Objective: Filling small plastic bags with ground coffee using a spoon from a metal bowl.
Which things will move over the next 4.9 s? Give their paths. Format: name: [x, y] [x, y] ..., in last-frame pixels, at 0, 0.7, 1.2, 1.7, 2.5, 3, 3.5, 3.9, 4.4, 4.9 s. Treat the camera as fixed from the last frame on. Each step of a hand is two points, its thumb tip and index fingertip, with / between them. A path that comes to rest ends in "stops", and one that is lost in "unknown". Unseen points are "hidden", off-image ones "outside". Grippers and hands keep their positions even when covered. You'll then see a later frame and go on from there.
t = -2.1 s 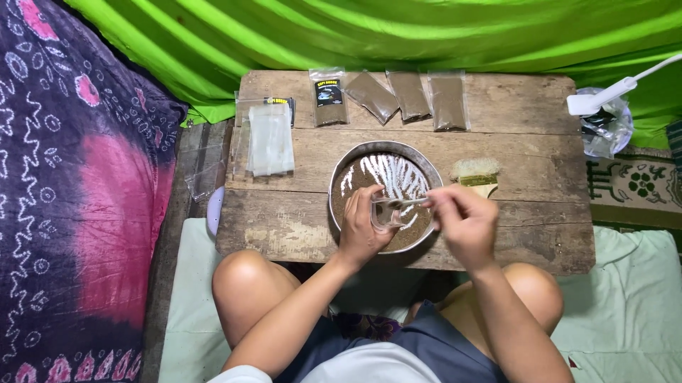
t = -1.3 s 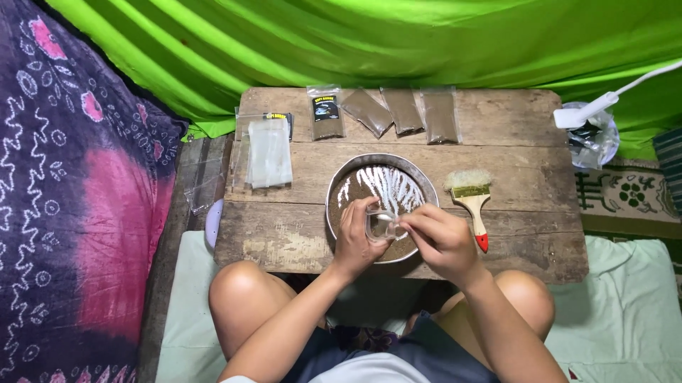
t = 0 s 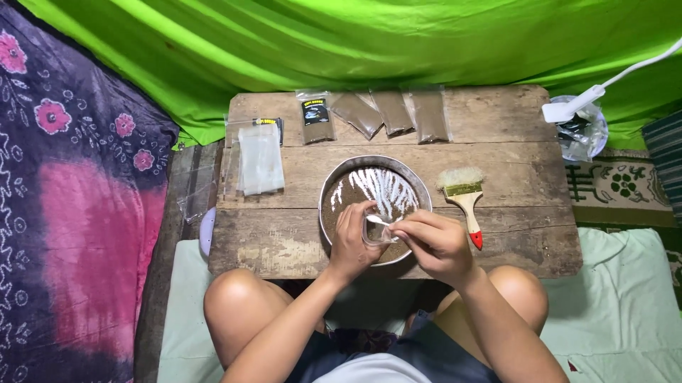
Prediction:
small white plastic spoon: [383, 222] [381, 226] [422, 191] [395, 213] [408, 195] [383, 210] [376, 216] [433, 187] [425, 188] [422, 191]
small clear plastic bag partly filled with coffee: [377, 230] [376, 230] [360, 228] [349, 229] [361, 220] [374, 220] [371, 226] [365, 247] [386, 277] [379, 285]
left hand: [396, 231]/[376, 202] [395, 229]/[376, 201] [375, 224]/[361, 199] [368, 228]/[349, 202] [374, 220]/[360, 194] [387, 222]/[372, 193] [384, 227]/[368, 199] [387, 244]/[370, 222] [398, 268]/[384, 244] [396, 275]/[379, 254]
right hand: [396, 230]/[391, 231] [396, 232]/[390, 234] [446, 197]/[437, 199] [399, 205]/[397, 205] [425, 180]/[418, 181] [398, 207]/[392, 211] [391, 217]/[383, 219] [463, 187]/[454, 190] [449, 184]/[442, 186] [445, 186]/[439, 189]

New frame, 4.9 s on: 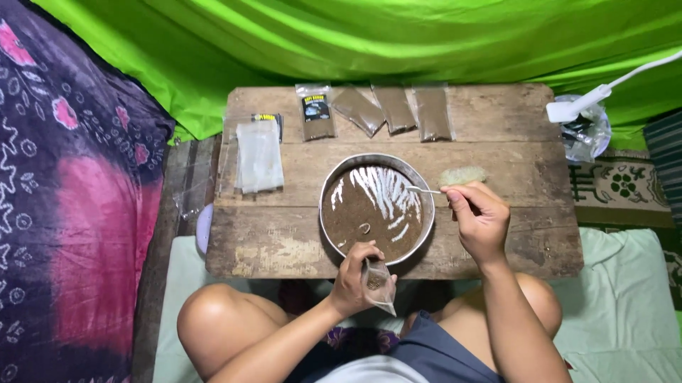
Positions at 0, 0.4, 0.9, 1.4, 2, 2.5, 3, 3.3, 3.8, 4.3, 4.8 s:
small white plastic spoon: [425, 190] [421, 193] [416, 207] [406, 222] [400, 223] [413, 206] [416, 216] [387, 225] [383, 245] [385, 250] [384, 253]
small clear plastic bag partly filled with coffee: [378, 284] [374, 284] [376, 272] [368, 267] [365, 262] [370, 243] [387, 232] [385, 236] [383, 242] [386, 245] [388, 246]
left hand: [397, 275]/[379, 253] [391, 274]/[374, 255] [385, 264]/[372, 247] [377, 258]/[363, 238] [375, 254]/[358, 231] [378, 242]/[361, 219] [396, 242]/[380, 209] [393, 243]/[377, 211] [391, 246]/[379, 219] [395, 258]/[382, 227] [395, 261]/[382, 225]
right hand: [449, 187]/[443, 189] [445, 189]/[438, 191] [427, 201]/[423, 202] [407, 208]/[414, 210] [401, 212]/[400, 215] [429, 190]/[421, 190] [434, 200]/[427, 206] [400, 227]/[397, 228] [387, 245]/[384, 245] [389, 251]/[387, 251] [389, 255]/[387, 255]

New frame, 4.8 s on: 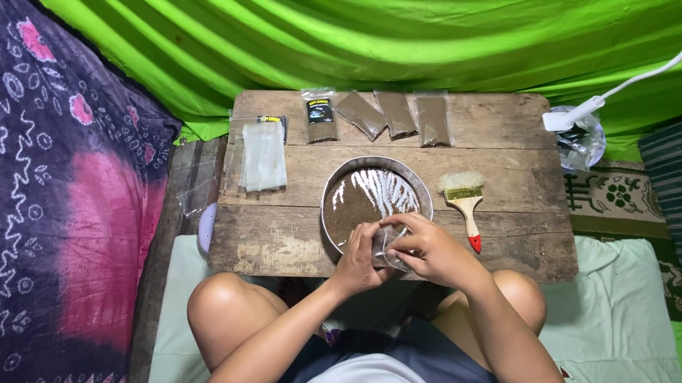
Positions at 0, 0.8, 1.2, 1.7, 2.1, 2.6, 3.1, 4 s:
small white plastic spoon: [386, 252] [385, 251] [402, 237] [409, 200] [389, 229] [384, 232] [404, 212] [374, 250]
small clear plastic bag partly filled with coffee: [389, 247] [387, 245] [390, 245] [363, 248] [358, 243] [359, 246] [362, 247] [373, 249]
left hand: [396, 262]/[383, 226] [391, 260]/[380, 226] [391, 264]/[379, 223] [376, 253]/[361, 223] [370, 248]/[351, 219] [378, 255]/[353, 224] [381, 254]/[357, 225] [394, 258]/[371, 228]
right hand: [391, 254]/[388, 254] [389, 251]/[388, 252] [415, 229]/[411, 233] [428, 196]/[423, 196] [395, 220]/[392, 220] [389, 224]/[386, 225] [420, 201]/[415, 201] [384, 250]/[381, 249]

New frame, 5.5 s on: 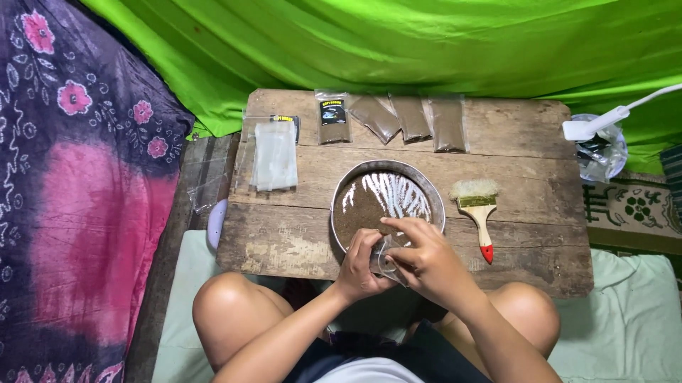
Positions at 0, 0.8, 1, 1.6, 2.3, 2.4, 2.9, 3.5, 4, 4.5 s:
small white plastic spoon: [387, 259] [378, 258] [384, 257] [384, 258] [387, 261] [390, 257] [426, 210] [395, 232] [417, 216] [408, 233]
small clear plastic bag partly filled with coffee: [387, 259] [386, 256] [388, 260] [386, 256] [387, 259] [386, 260] [373, 261] [368, 256] [372, 256] [381, 245]
left hand: [404, 267]/[385, 238] [399, 262]/[388, 235] [398, 260]/[386, 237] [398, 269]/[383, 234] [399, 271]/[384, 233] [399, 271]/[381, 232] [391, 262]/[373, 233] [385, 254]/[364, 226] [393, 255]/[369, 228] [400, 248]/[378, 222]
right hand: [389, 259]/[386, 256] [385, 261]/[386, 259] [387, 259]/[386, 255] [392, 267]/[388, 260] [396, 268]/[394, 262] [403, 260]/[398, 256] [445, 210]/[442, 208] [401, 223]/[398, 223] [435, 206]/[430, 205] [428, 226]/[425, 226]

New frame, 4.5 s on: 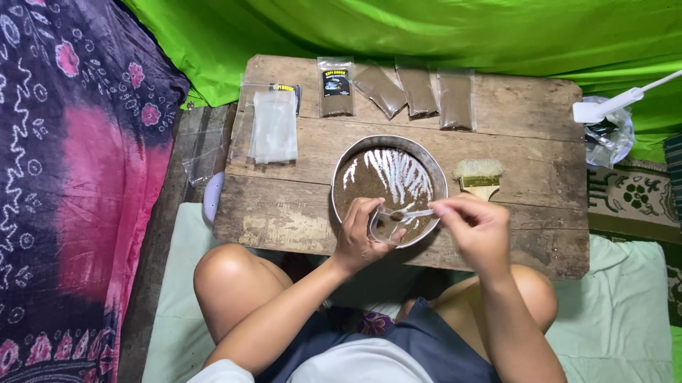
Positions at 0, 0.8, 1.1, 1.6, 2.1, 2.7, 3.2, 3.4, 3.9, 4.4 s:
small white plastic spoon: [413, 214] [386, 227] [388, 228] [389, 220] [392, 229] [389, 228] [384, 233] [385, 231] stops
right hand: [434, 207]/[432, 207] [400, 229]/[394, 231] [398, 230]/[394, 229] [403, 222]/[393, 220] [402, 226]/[394, 224] [403, 227]/[397, 230] [397, 233]/[393, 238] [400, 232]/[399, 241] [394, 233]/[391, 234] [402, 229]/[406, 239]

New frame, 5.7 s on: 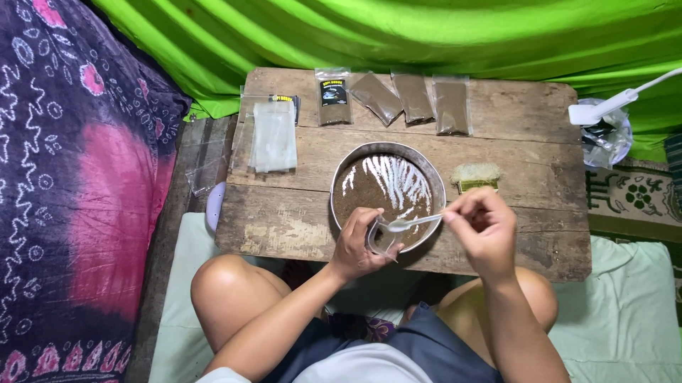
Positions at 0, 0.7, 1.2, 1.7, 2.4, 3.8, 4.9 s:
small white plastic spoon: [417, 221] [394, 217] [421, 204] [431, 219] [389, 231] [391, 235] [392, 243]
right hand: [445, 212]/[463, 217] [403, 210]/[407, 208] [444, 196]/[452, 191] [459, 213]/[479, 222] [404, 234]/[407, 248] [401, 243]/[406, 245] [404, 247]/[411, 252]

